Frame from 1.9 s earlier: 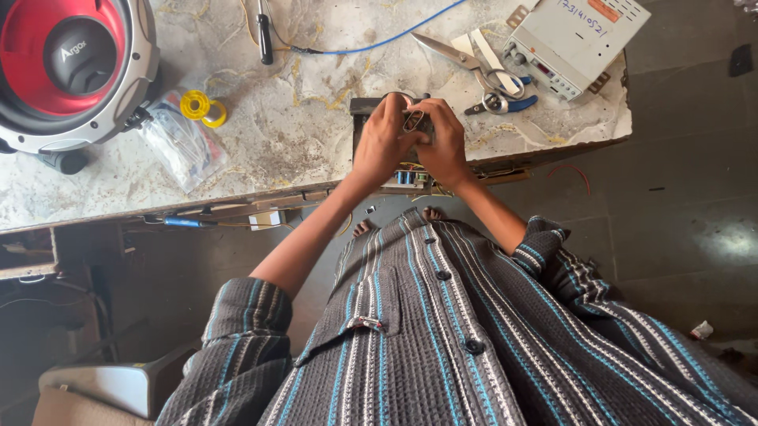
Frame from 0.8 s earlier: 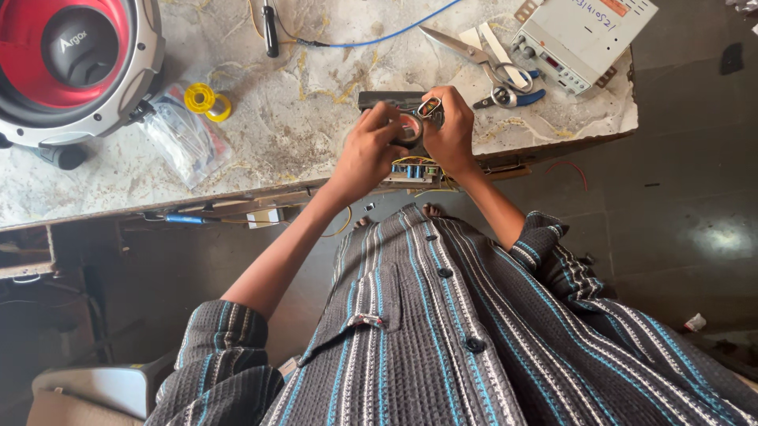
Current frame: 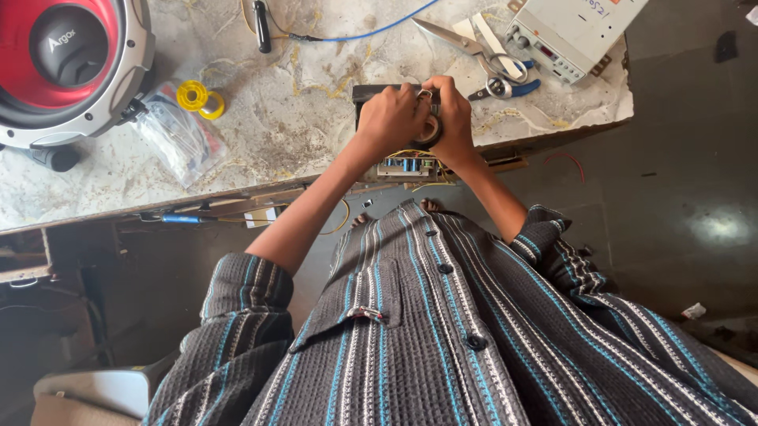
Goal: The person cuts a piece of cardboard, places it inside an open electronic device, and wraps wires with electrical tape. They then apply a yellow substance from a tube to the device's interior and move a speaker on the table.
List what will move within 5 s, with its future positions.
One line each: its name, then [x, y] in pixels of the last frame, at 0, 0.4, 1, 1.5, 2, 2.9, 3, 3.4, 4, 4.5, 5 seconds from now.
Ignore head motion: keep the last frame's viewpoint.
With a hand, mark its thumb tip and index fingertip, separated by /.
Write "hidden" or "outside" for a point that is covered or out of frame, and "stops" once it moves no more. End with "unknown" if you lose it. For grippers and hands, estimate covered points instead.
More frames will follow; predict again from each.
black electrical tape roll: [426, 129] [428, 122] [419, 125] [442, 118] [447, 115] [447, 121] [450, 117] [453, 107] [455, 101] [443, 108] [452, 89]
left hand: [430, 98]/[411, 102] [423, 100]/[406, 102] [424, 86]/[406, 104] [419, 116]/[436, 74] [428, 110]/[429, 77] [430, 105]/[427, 82] [428, 107]/[429, 79] [426, 108]/[425, 82] [432, 105]/[429, 87] [421, 103]/[424, 81] [422, 107]/[425, 87]
right hand: [413, 111]/[430, 88] [410, 108]/[437, 86] [423, 118]/[426, 95] [441, 106]/[435, 96] [448, 104]/[443, 99] [439, 108]/[439, 106] [440, 105]/[441, 102] [438, 97]/[444, 91] [435, 96]/[441, 88] [438, 96]/[441, 89] [443, 75]/[457, 65]

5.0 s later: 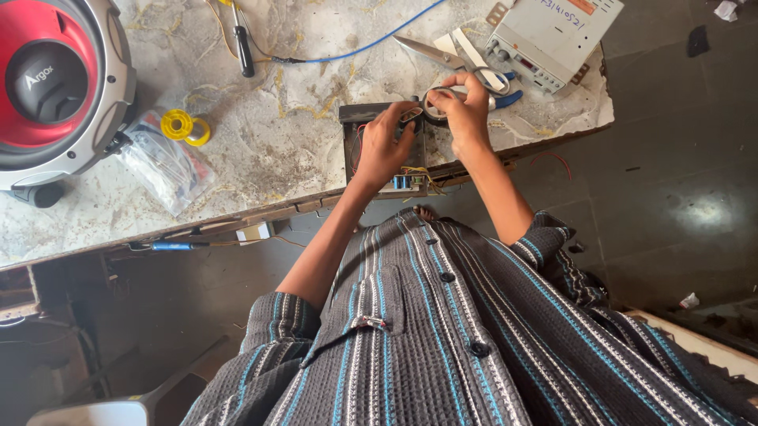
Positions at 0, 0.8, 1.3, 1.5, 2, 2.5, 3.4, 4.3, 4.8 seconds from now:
black electrical tape roll: [439, 105] [418, 90] [406, 86] [407, 90] [404, 94] [397, 105] [389, 102] [385, 115] [403, 137]
small wired transformer: [410, 116] [411, 119] [409, 115] [412, 119] [411, 123] [413, 119] [413, 118] [417, 118] [428, 108]
left hand: [411, 125]/[413, 106] [410, 130]/[400, 114] [408, 129]/[403, 116] [410, 133]/[407, 103] [407, 144]/[400, 105] [409, 136]/[391, 115] [394, 130]/[398, 111] [402, 132]/[397, 123] [416, 156]/[409, 157]
right hand: [430, 92]/[443, 81] [426, 103]/[440, 89] [417, 124]/[424, 78] [413, 131]/[427, 80] [415, 136]/[422, 83] [415, 130]/[416, 100] [410, 127]/[413, 110] [422, 120]/[417, 109] [425, 111]/[427, 104]

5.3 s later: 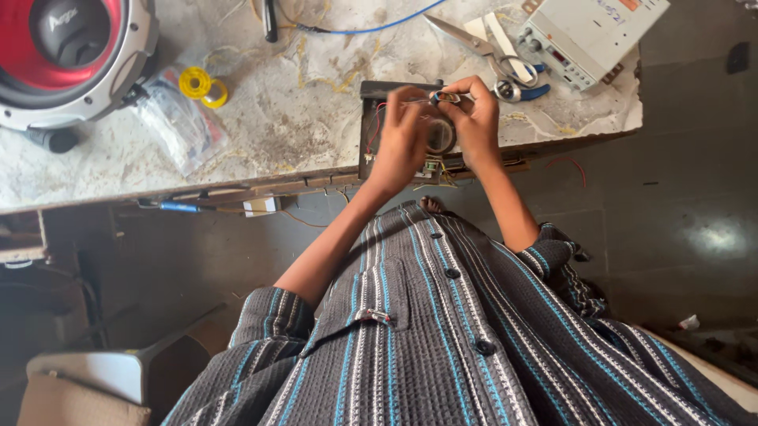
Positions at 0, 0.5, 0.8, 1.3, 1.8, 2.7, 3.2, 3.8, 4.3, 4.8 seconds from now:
black electrical tape roll: [438, 135] [438, 137] [449, 102] [455, 89] [458, 85] hidden hidden hidden hidden [577, 137]
small wired transformer: [447, 98] [445, 98] [435, 76] [430, 79] [428, 81] [428, 84] [431, 70] [421, 63] [393, 103] [414, 109]
left hand: [430, 122]/[436, 108] [439, 110]/[457, 86] [430, 77]/[439, 65] [433, 82]/[440, 77] [429, 86]/[433, 72] [433, 83]/[430, 78] [439, 70]/[440, 67] [430, 73]/[427, 58] [381, 88]/[380, 83] [413, 124]/[393, 119]
right hand: [441, 103]/[448, 92] [448, 106]/[474, 83] [462, 92]/[464, 90] [458, 84]/[451, 89] [446, 92]/[465, 90] [438, 90]/[444, 98] [436, 88]/[440, 96] [458, 119]/[460, 90] [502, 127]/[514, 116] [421, 124]/[415, 97]

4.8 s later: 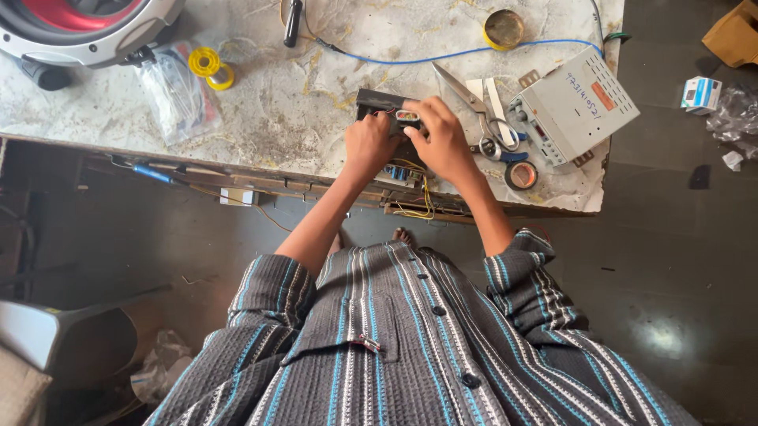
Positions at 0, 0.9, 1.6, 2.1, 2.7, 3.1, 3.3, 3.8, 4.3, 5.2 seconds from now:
open black electronic device: [390, 137] [390, 137] [399, 137] [403, 143] [411, 152] [325, 252] [232, 324] outside outside outside
small wired transformer: [406, 118] [425, 140] [415, 144] [417, 146] [427, 141] [359, 201] [287, 240] [67, 319] outside outside
left hand: [401, 135]/[384, 126] [412, 148]/[395, 138] [419, 148]/[388, 138] [417, 149]/[358, 118] [399, 136]/[376, 145] [287, 238]/[296, 222] [202, 321]/[199, 287] outside/[4, 363] outside outside
right hand: [410, 132]/[410, 106] [438, 155]/[430, 149] [420, 144]/[444, 137] [424, 152]/[446, 136] [439, 144]/[426, 127] [371, 205]/[338, 189] [301, 246]/[264, 226] [69, 325]/[54, 309] outside outside

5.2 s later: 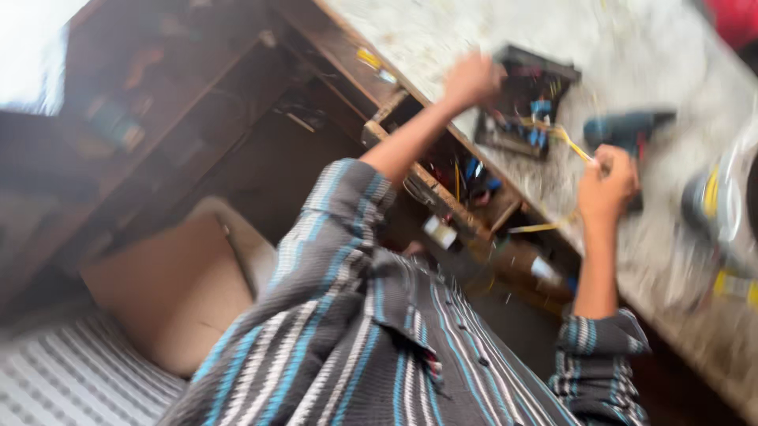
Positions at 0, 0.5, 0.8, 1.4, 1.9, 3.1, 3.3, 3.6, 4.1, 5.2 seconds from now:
open black electronic device: [526, 102] [544, 185] stops
wooden tool drawer: [448, 172] [456, 222] [472, 214] [484, 246] [478, 248] [488, 218] [478, 217] [475, 222] [462, 223] [459, 260]
yellow and red glue tube: hidden hidden hidden [382, 59] [382, 59] [382, 59] [371, 57] [344, 51] [281, 37] outside
left hand: [501, 72]/[494, 73] [410, 215]/[411, 193] [404, 226]/[398, 217] [374, 261]/[377, 240] [364, 268]/[364, 250] [371, 167]/[369, 151] [376, 35]/[374, 24] [379, 6]/outside [245, 12]/[235, 9] outside
right hand: [604, 159]/[606, 153] [455, 257]/[471, 260] [456, 280]/[471, 283] [426, 318]/[441, 320] [436, 252]/[446, 237] [395, 259]/[424, 256] [378, 242]/[405, 238] [396, 214]/[411, 207] [415, 247]/[436, 230] outside

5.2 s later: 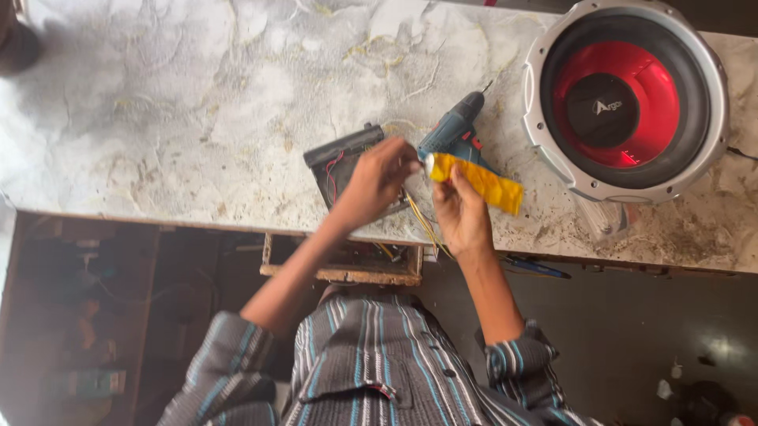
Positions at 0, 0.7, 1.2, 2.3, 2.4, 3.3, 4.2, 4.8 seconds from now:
small wired transformer: [374, 160] [374, 160] [374, 160] [357, 145] stops
yellow and red glue tube: [476, 182] [458, 159] [463, 171] [422, 147] [414, 145] [403, 142] stops
small glue tube cap: [416, 166] [339, 166] [297, 167] [280, 167] stops
left hand: [414, 164]/[410, 162] [299, 159]/[296, 169] [294, 166]/[296, 155] [349, 158]/[353, 125] [348, 157]/[349, 126] stops
right hand: [459, 168]/[451, 163] [436, 147]/[429, 139] [443, 155]/[437, 150] [389, 141]/[393, 136] [383, 140]/[386, 134] stops

